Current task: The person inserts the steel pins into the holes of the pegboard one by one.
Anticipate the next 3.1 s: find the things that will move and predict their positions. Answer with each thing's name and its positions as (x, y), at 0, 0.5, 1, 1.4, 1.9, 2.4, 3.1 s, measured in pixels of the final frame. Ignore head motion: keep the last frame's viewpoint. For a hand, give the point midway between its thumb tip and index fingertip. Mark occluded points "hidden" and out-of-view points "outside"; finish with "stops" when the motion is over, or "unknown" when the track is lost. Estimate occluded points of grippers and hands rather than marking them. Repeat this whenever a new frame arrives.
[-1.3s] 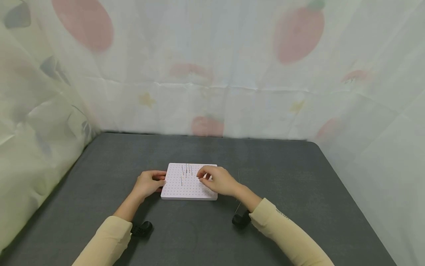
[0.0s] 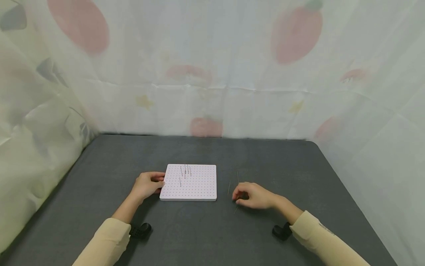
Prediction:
thin steel pin: (236, 208) (237, 208) (237, 208) (237, 207) (237, 206) (233, 197) (213, 187)
right hand: (231, 203) (233, 207) (233, 208) (234, 208) (233, 207) (227, 196) (210, 181)

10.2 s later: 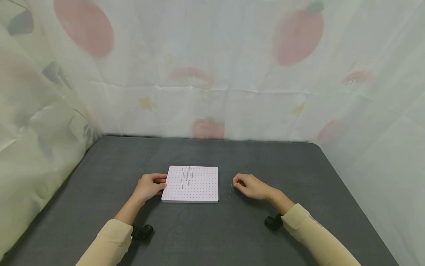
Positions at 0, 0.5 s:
thin steel pin: (234, 187) (222, 182)
right hand: (230, 187) (219, 181)

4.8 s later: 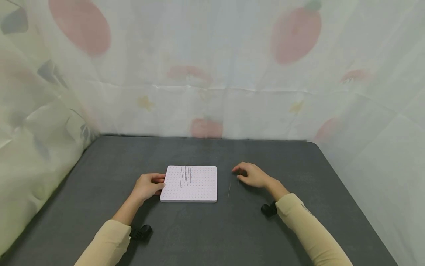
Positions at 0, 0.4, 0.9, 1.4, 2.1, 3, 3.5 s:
thin steel pin: (238, 180) (238, 180) (237, 179) (235, 180) (234, 181) (231, 174) (216, 172)
right hand: (231, 175) (232, 178) (233, 180) (231, 180) (230, 181) (227, 172) (213, 170)

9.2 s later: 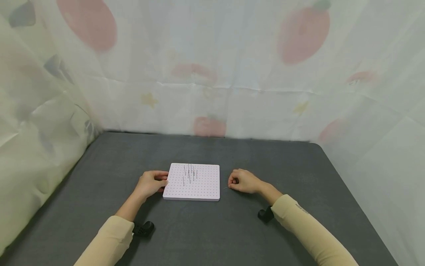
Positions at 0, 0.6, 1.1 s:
thin steel pin: (229, 188) (230, 185) (224, 175)
right hand: (225, 187) (226, 184) (219, 173)

